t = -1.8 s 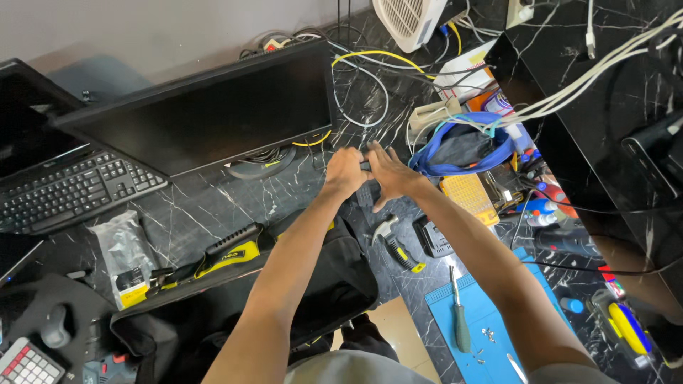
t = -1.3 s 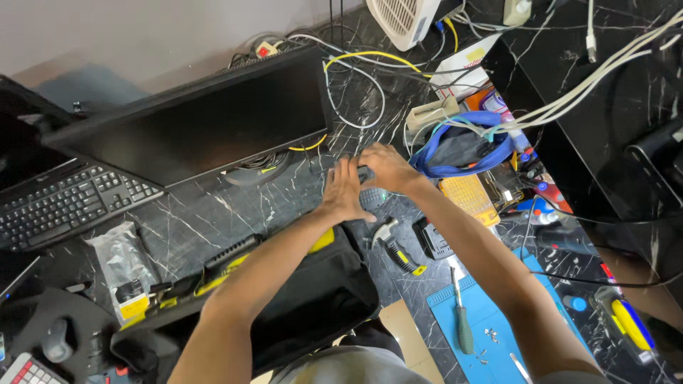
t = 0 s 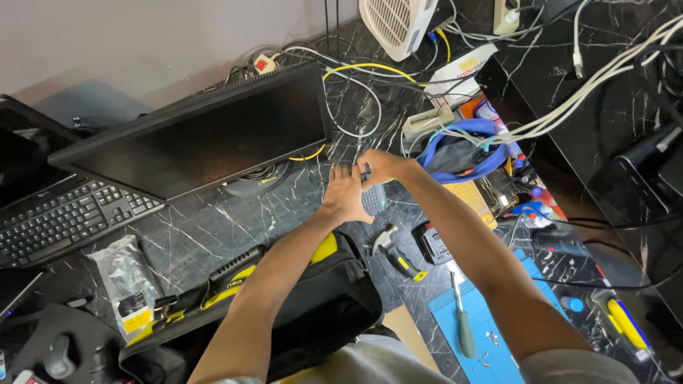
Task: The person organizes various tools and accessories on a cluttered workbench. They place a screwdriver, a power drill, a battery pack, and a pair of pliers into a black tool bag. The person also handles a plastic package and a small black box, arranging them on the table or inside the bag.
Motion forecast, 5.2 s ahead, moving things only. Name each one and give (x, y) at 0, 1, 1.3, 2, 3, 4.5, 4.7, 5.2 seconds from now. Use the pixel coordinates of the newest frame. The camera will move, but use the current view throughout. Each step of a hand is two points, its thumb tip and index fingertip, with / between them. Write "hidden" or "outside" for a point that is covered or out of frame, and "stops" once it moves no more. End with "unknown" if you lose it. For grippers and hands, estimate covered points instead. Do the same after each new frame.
grey battery charger with green light: (371, 198) (365, 197) (352, 187) (356, 167) (344, 161) (348, 172) (346, 172) (362, 197)
black battery pack: (365, 172) (363, 174) (360, 176) (371, 169) (360, 179) (369, 184) (368, 178) (400, 158)
left hand: (376, 229)/(360, 174) (366, 224)/(352, 154) (376, 223)/(328, 178) (386, 201)/(348, 150) (366, 202)/(350, 163) (371, 166)/(337, 158) (366, 168)/(336, 158) (367, 169)/(370, 182)
right hand: (356, 200)/(359, 182) (352, 193)/(357, 177) (349, 202)/(369, 159) (382, 159)/(377, 154) (358, 156)/(370, 159) (367, 156)/(369, 160) (369, 145)/(369, 148) (387, 128)/(384, 137)

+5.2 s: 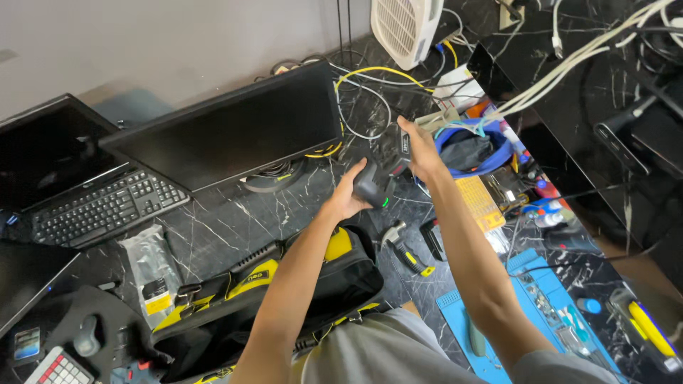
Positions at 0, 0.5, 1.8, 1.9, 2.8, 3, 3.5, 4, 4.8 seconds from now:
black battery pack: (404, 147) (406, 175) hidden hidden (136, 322) (78, 349) (133, 254) (181, 241) (144, 272)
black battery pack: (433, 239) hidden (440, 234) (437, 233) (221, 288) (160, 312) (174, 235) (225, 235) hidden
left hand: (374, 157)/(378, 174) (382, 173)/(370, 180) (420, 222)/(382, 205) (420, 222)/(380, 206) (135, 312)/(151, 274) (70, 346)/(88, 309) (158, 249)/(137, 238) (208, 237)/(187, 228) (161, 274)/(184, 284)
right hand: (392, 118)/(390, 128) (419, 145)/(399, 146) (423, 241)/(457, 221) (422, 245)/(457, 222) (213, 288)/(245, 245) (158, 315)/(184, 272) (168, 260)/(188, 212) (209, 246)/(229, 204) (183, 290)/(192, 289)

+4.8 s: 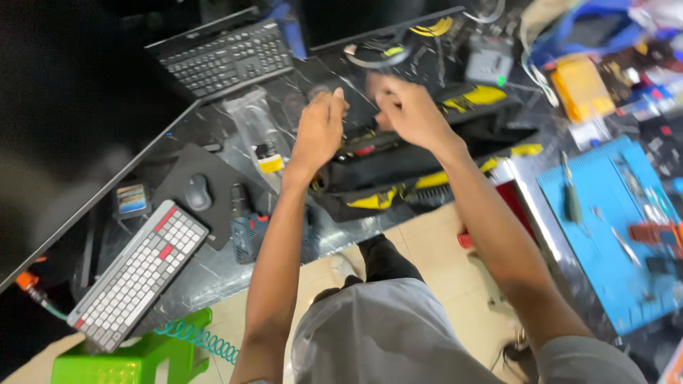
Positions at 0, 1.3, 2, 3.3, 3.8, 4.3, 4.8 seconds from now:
left hand: (342, 95)/(348, 118) outside outside outside outside outside outside
right hand: (372, 108)/(373, 113) outside outside outside outside outside outside

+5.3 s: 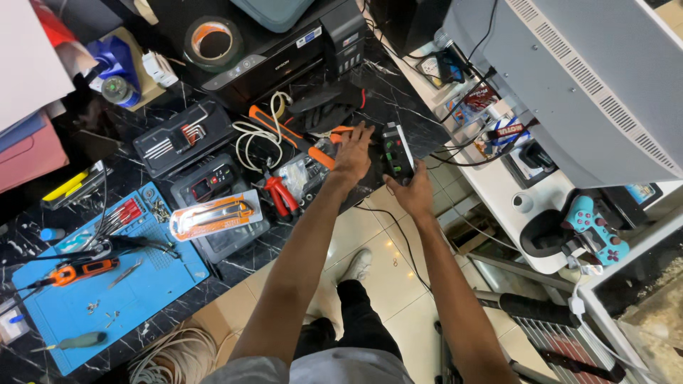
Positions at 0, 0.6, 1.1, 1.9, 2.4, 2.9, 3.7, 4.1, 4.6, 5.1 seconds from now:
small black and silver spirit level: (397, 153) (389, 141) (380, 133) (380, 133) (380, 133) (380, 133) hidden hidden hidden hidden
orange-handled pliers: (339, 134) (353, 102) (305, 172) (236, 228) (221, 253) (140, 362) outside outside outside outside
red-handled cutting pliers: (279, 193) (279, 193) (279, 193) (279, 190) (260, 261) (126, 350) outside outside outside outside
left hand: (370, 157)/(379, 124) (362, 132)/(350, 83) (295, 172)/(288, 160) (200, 260)/(208, 240) (194, 292)/(199, 287) outside outside outside outside outside
right hand: (382, 179)/(414, 162) (377, 170)/(412, 145) (355, 146)/(361, 144) (267, 217)/(282, 182) (236, 272)/(232, 263) outside/(110, 374) outside outside outside outside

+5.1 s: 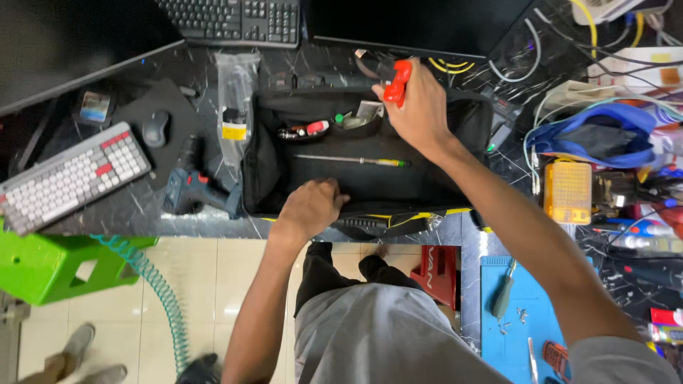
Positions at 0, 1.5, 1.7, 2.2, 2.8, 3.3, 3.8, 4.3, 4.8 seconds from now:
black and yellow tool bag: (365, 160) (365, 179) (361, 178) (359, 181) (370, 181) stops
orange-handled pliers: (376, 67) (390, 78) (390, 77) (403, 127) (397, 192) (378, 215) (357, 214) (372, 218) (362, 222)
red-handled cutting pliers: (398, 82) (415, 104) (415, 105) (422, 133) (421, 166) (393, 202) (371, 208) (388, 202) (374, 215)
left hand: (347, 202)/(334, 205) (385, 234)/(361, 224) (374, 241)/(363, 238) (373, 229)/(368, 230) (365, 234)/(362, 224) (365, 237)/(366, 220) (364, 238)/(372, 232) (364, 242)/(374, 224) (357, 242)/(356, 227)
right hand: (379, 95)/(401, 83) (391, 116)/(415, 110) (389, 118)/(414, 111) (396, 153)/(419, 135) (390, 185)/(406, 180) (373, 231)/(386, 221) (360, 234)/(373, 219) (366, 230)/(384, 219) (368, 238)/(380, 226)

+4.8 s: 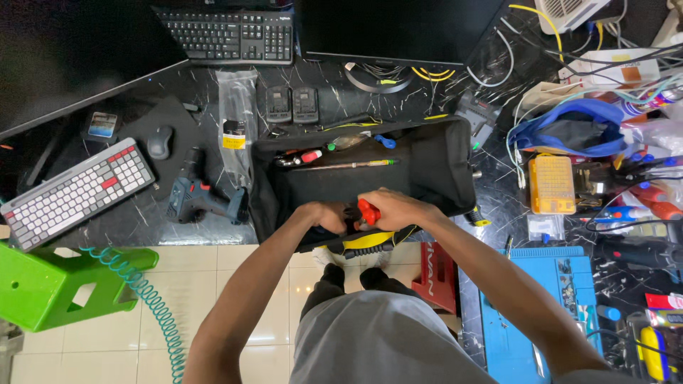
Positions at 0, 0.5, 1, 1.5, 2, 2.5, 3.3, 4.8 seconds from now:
red-handled cutting pliers: (367, 211) (371, 209) (376, 208) (370, 210) (403, 156) (389, 178) (421, 181) (426, 180)
left hand: (353, 243)/(352, 232) (358, 240)/(345, 243) (363, 244)/(344, 253) (358, 236)/(347, 237) (395, 198)/(387, 161) (397, 205)/(387, 200) (351, 253)/(375, 245) (361, 232)/(361, 229)
right hand: (364, 235)/(373, 223) (374, 235)/(374, 221) (377, 238)/(374, 232) (371, 239)/(380, 238) (417, 141)/(362, 143) (380, 181)/(370, 169) (414, 199)/(407, 190) (419, 187)/(414, 176)

